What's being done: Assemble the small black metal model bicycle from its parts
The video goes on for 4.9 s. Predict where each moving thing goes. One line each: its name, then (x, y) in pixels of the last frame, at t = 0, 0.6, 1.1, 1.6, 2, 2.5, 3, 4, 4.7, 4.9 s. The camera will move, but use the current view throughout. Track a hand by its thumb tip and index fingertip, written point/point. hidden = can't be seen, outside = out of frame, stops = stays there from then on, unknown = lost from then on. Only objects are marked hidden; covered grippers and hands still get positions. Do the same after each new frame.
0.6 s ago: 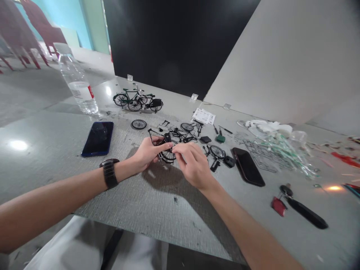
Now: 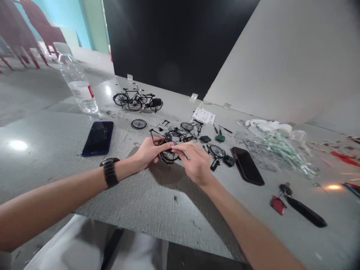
left hand: (174, 142)/(169, 145) (174, 142)/(173, 145) (175, 142)/(172, 147) (175, 144)/(173, 148) (173, 154)/(174, 150) (173, 154)/(173, 150) (174, 153)/(175, 148) (173, 154)/(174, 151) (174, 152)/(175, 147) (172, 151)/(173, 147)
right hand: (177, 150)/(171, 149) (177, 148)/(173, 150) (177, 148)/(174, 152) (178, 149)/(175, 153) (179, 149)/(177, 152) (178, 150)/(176, 153) (179, 150)/(176, 153) (179, 150)/(177, 153) (178, 153)/(173, 150) (176, 162)/(171, 147)

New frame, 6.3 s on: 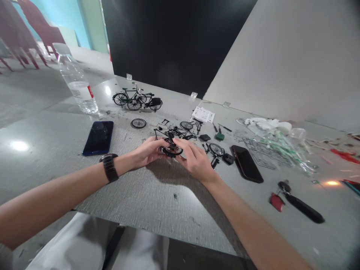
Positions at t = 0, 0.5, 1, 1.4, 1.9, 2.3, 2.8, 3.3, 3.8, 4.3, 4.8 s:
partly assembled black model bicycle: (170, 146) (172, 143) (175, 139) (171, 145) stops
left hand: (171, 144)/(172, 145) (168, 130)/(172, 142) (170, 143)/(164, 127) (172, 149)/(174, 140) (172, 151)/(174, 141) (171, 150)/(172, 142) (171, 152)/(173, 142) (171, 150)/(173, 142) (170, 151)/(173, 142) (171, 150)/(172, 142) (169, 149)/(175, 139)
right hand: (176, 154)/(171, 140) (176, 153)/(176, 140) (180, 147)/(183, 134) (175, 151)/(174, 139) (175, 152)/(175, 139) (177, 153)/(173, 139) (179, 152)/(174, 139) (179, 151)/(174, 141) (177, 152)/(173, 140) (178, 152)/(173, 143) (177, 150)/(177, 138)

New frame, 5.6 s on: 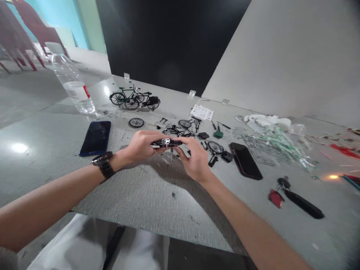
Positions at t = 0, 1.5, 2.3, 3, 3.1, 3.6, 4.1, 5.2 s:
left hand: (168, 146)/(173, 139) (170, 142)/(158, 143) (170, 140)/(159, 142) (171, 143)/(160, 146) (171, 143)/(161, 146) (171, 143)/(162, 147) (170, 142)/(163, 145) (170, 146)/(162, 148)
right hand: (177, 147)/(173, 139) (195, 142)/(194, 145) (191, 132)/(186, 132) (178, 145)/(174, 144) (178, 145)/(173, 143) (176, 145)/(173, 144) (175, 146)/(173, 147) (174, 145)/(176, 149)

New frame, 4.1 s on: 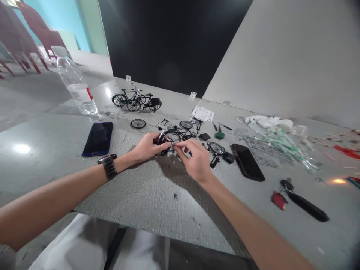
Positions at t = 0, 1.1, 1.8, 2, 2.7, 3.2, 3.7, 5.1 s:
partly assembled black model bicycle: (167, 141) (171, 143) (169, 142) (168, 142) (160, 132) (160, 133) (160, 132) (163, 134)
left hand: (171, 143)/(164, 146) (172, 147)/(163, 149) (172, 142)/(163, 148) (172, 141)/(162, 147) (162, 128)/(155, 135) (163, 130)/(154, 136) (163, 129)/(156, 136) (166, 133)/(154, 140)
right hand: (177, 147)/(175, 148) (176, 146)/(178, 150) (175, 147)/(176, 147) (177, 147)/(177, 146) (190, 146)/(183, 145) (198, 143)/(196, 146) (193, 142)/(186, 142) (182, 149)/(181, 151)

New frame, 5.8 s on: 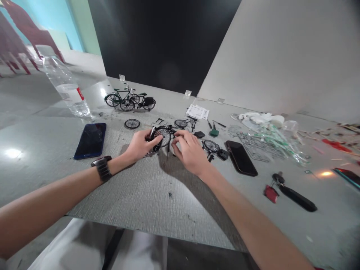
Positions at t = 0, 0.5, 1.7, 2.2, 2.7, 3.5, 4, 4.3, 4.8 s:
right hand: (174, 144)/(172, 145) (170, 143)/(167, 143) (168, 139)/(170, 142) (169, 140)/(171, 143) (169, 142)/(171, 145) (165, 146)/(168, 147) stops

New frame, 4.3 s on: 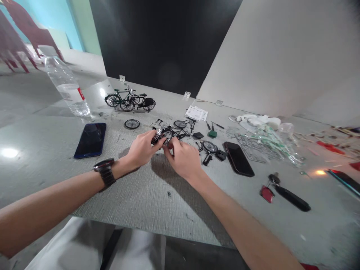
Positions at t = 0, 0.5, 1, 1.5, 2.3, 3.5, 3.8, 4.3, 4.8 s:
partly assembled black model bicycle: (163, 138) (163, 138) (163, 137) (168, 138) (172, 138) stops
left hand: (164, 138)/(157, 143) (164, 139)/(158, 143) (163, 138)/(159, 141) (168, 147)/(171, 133) (171, 153)/(175, 127) stops
right hand: (165, 146)/(170, 148) (166, 145)/(170, 145) (168, 144)/(170, 144) (175, 140)/(175, 141) (180, 139)/(178, 136) stops

